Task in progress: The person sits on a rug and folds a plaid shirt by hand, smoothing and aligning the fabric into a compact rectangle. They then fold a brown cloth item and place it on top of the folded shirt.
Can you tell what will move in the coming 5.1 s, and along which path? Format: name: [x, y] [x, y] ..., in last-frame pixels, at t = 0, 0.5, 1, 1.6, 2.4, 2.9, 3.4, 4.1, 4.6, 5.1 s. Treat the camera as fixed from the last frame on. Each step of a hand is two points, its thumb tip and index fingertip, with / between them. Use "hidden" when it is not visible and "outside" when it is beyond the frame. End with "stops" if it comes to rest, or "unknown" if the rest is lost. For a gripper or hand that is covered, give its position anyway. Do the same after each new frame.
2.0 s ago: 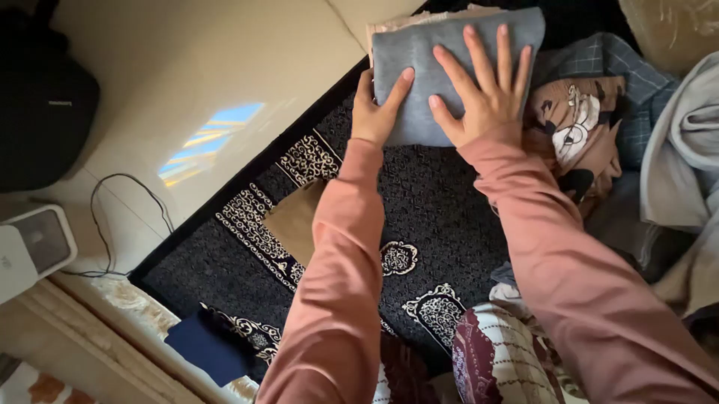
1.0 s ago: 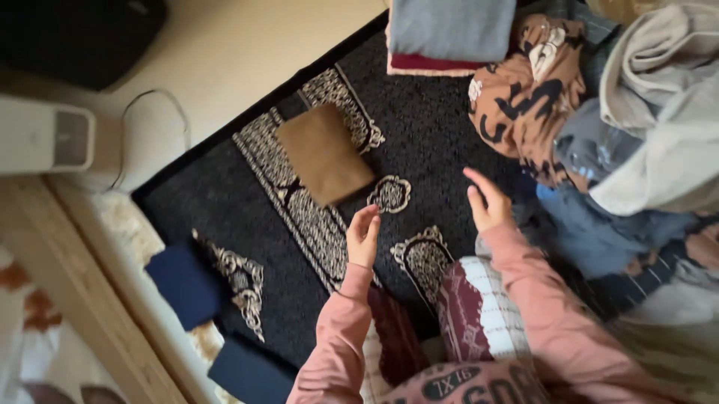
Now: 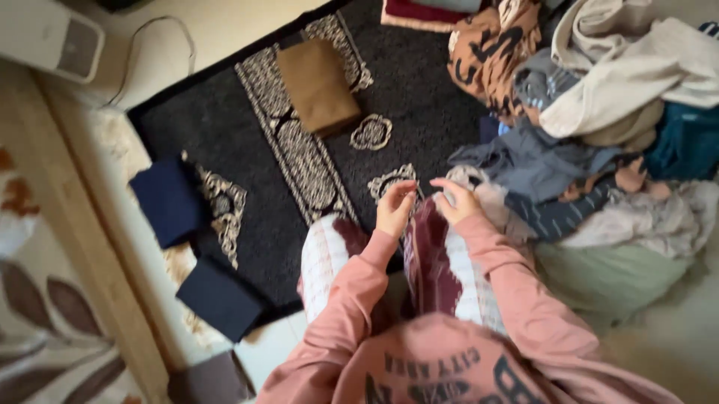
cream ribbed garment: [635, 67] [635, 67] [635, 67] [635, 67] [635, 67] [635, 67] [607, 83] [542, 37] stops
teal garment: [685, 141] [685, 141] [685, 141] [685, 141] [685, 141] [685, 141] [685, 141] [685, 141] [670, 78] [681, 71]
tan shirt with black print: [492, 56] [502, 18] [503, 12] [478, 16] stops
pale pink crumpled garment: [652, 219] [652, 219] [652, 219] [652, 219] [652, 219] [652, 219] [652, 219] [652, 219] [664, 153] [641, 166]
left hand: [413, 195]/[412, 185] [428, 92]/[426, 83] [433, 98]/[433, 89] [441, 185]/[444, 176] [471, 200]/[473, 192] [480, 200]/[485, 191] [488, 174]/[477, 157] [609, 119]/[621, 86] [709, 18]/outside [704, 41]/outside
right hand: [439, 195]/[434, 181] [466, 56]/[461, 32] [465, 67]/[467, 34] [478, 201]/[484, 182] [530, 222]/[535, 208] [563, 140]/[609, 120] [527, 161]/[546, 137] [665, 95]/outside [619, 95]/[694, 88] [603, 114]/[664, 96]

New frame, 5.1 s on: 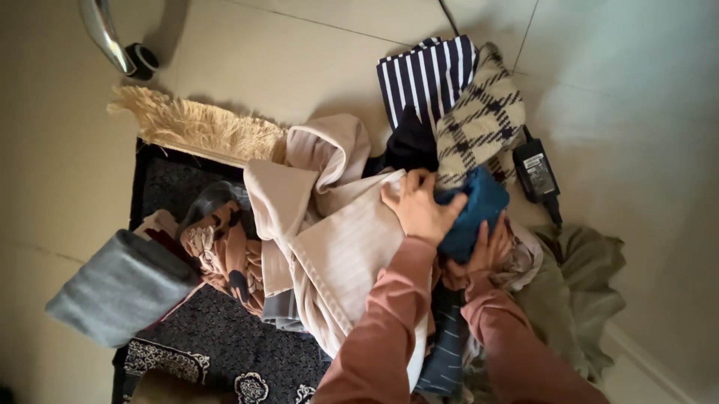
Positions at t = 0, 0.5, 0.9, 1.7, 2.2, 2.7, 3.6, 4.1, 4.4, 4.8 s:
beige plaid cardigan: [481, 121] [494, 204] [470, 335] outside outside outside outside [343, 399] [337, 390] [319, 387]
cream ribbed garment: [337, 241] [337, 241] [337, 241] [337, 241] [337, 241] [337, 241] [337, 241] [451, 187] [437, 185] [434, 178]
teal garment: [472, 213] [495, 269] hidden hidden [493, 244] stops
pale pink crumpled garment: [519, 256] [512, 232] [505, 211] stops
left hand: [465, 194]/[432, 166] [472, 285]/[444, 238] [410, 360]/[427, 353] outside outside outside outside [413, 386]/[383, 366] [394, 361]/[378, 345] outside
right hand: [450, 250]/[481, 218] [469, 267]/[481, 232] [515, 378]/[476, 366] outside outside outside/[392, 398] [408, 385]/[388, 371] [454, 275]/[430, 259] [427, 301]/[409, 286] [378, 388]/[363, 365]

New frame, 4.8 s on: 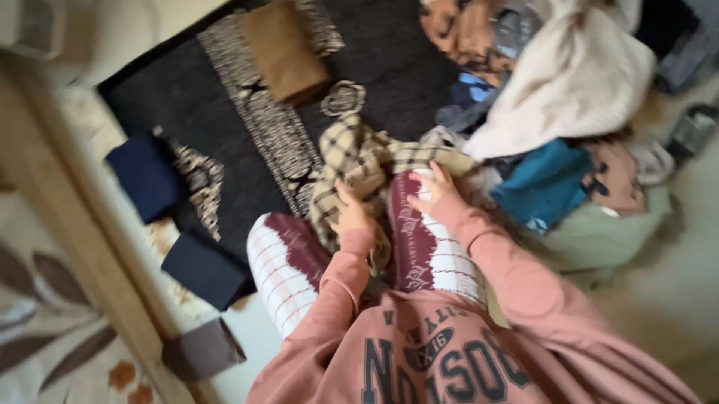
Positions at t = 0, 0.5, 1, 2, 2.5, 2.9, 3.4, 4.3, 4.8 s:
beige plaid cardigan: [357, 168] [330, 236] [257, 282] [315, 253] [313, 211] [303, 231] [320, 246] [310, 265] [310, 263]
left hand: [367, 215]/[338, 187] [321, 276]/[328, 265] [197, 333]/[192, 321] [272, 290]/[270, 276] [286, 278]/[285, 266] [287, 287]/[274, 269] [278, 264]/[273, 248] [302, 343]/[300, 338] [356, 342]/[345, 302]
right hand: [409, 200]/[410, 175] [368, 235]/[358, 215] [347, 309]/[308, 289] [365, 304]/[347, 288] [335, 245]/[346, 227] [337, 205]/[354, 215] [426, 243]/[414, 239] [379, 260]/[399, 234] [409, 353]/[406, 342]

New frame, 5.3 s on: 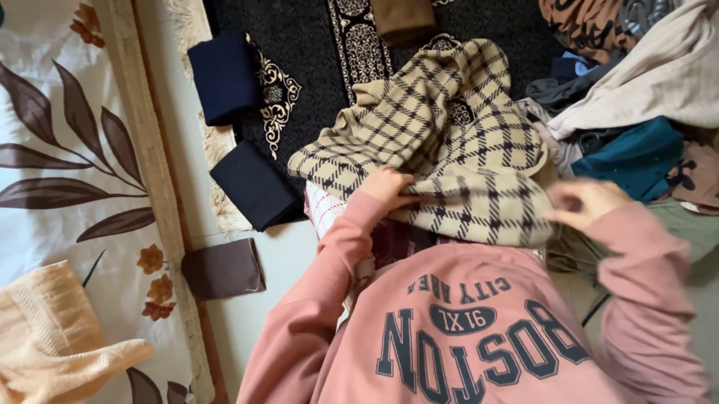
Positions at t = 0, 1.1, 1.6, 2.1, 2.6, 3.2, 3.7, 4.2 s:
beige plaid cardigan: [433, 146] [419, 106] [440, 129] [421, 135] [424, 136] [436, 204] stops
folded brown cloth: [403, 18] [403, 18] [403, 18] [403, 18] [403, 18] [403, 18] outside [222, 33]
left hand: [415, 202]/[415, 182] [260, 53]/[249, 47] [281, 216]/[273, 216] [318, 177]/[297, 181] [312, 196]/[294, 182] [389, 57]/[379, 56] [397, 37]/[396, 48] [268, 102]/[255, 102]
right hand: [543, 212]/[549, 196] [548, 62]/[536, 37] [554, 187]/[536, 163] [526, 171]/[537, 164] [531, 143]/[533, 137] [450, 54]/[453, 44] [415, 7]/[425, 11] [271, 63]/[272, 57]

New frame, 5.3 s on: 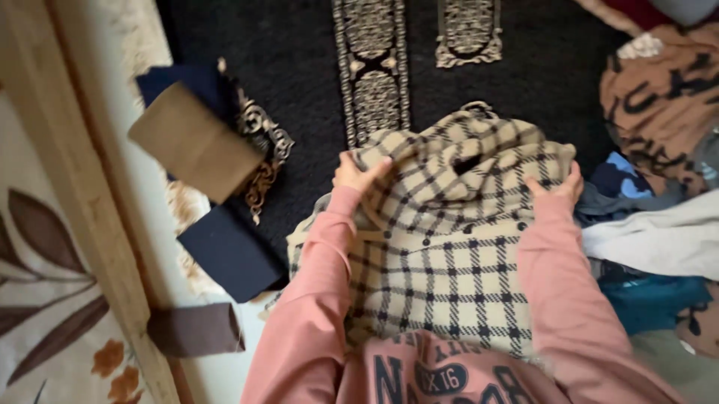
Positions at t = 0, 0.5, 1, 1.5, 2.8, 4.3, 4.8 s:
beige plaid cardigan: [444, 230] [449, 230] [428, 172] [407, 145] [396, 104] [418, 134] [408, 126]
left hand: [387, 166]/[351, 154] [464, 149]/[452, 125] [293, 42]/[289, 26] [318, 102]/[273, 92] [321, 196]/[273, 196] [300, 218]/[282, 210] [272, 204]/[260, 204]
right hand: [525, 178]/[571, 161] [521, 170]/[542, 153] [575, 72]/[576, 70] [511, 89]/[551, 75] [486, 154]/[506, 158] [498, 212]/[500, 189] [344, 214]/[336, 198]

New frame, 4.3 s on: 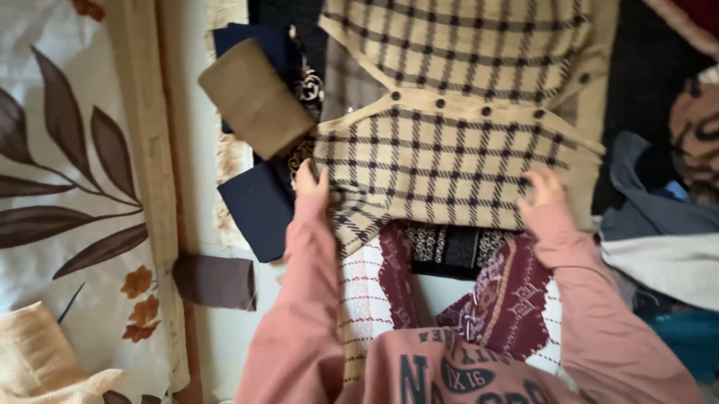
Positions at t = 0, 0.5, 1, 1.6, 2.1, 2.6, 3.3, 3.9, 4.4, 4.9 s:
beige plaid cardigan: [455, 112] [428, 98] [353, 58] [336, 40] [371, 61] [417, 94] [431, 75] [448, 27] [442, 41] [452, 24]
left hand: [328, 166]/[311, 156] [302, 151]/[289, 151] [297, 146]/[293, 135] [287, 167]/[282, 163] [290, 173]/[273, 175] [317, 163]/[298, 156] [470, 127]/[473, 106] [509, 31]/[517, 9] outside outside
right hand: [522, 195]/[529, 172] [372, 169]/[367, 152] [270, 66]/[271, 47] [283, 27]/[286, 16] [285, 70]/[280, 63] [403, 168]/[400, 157] [583, 73]/[600, 58] [608, 23]/[633, 2] outside outside

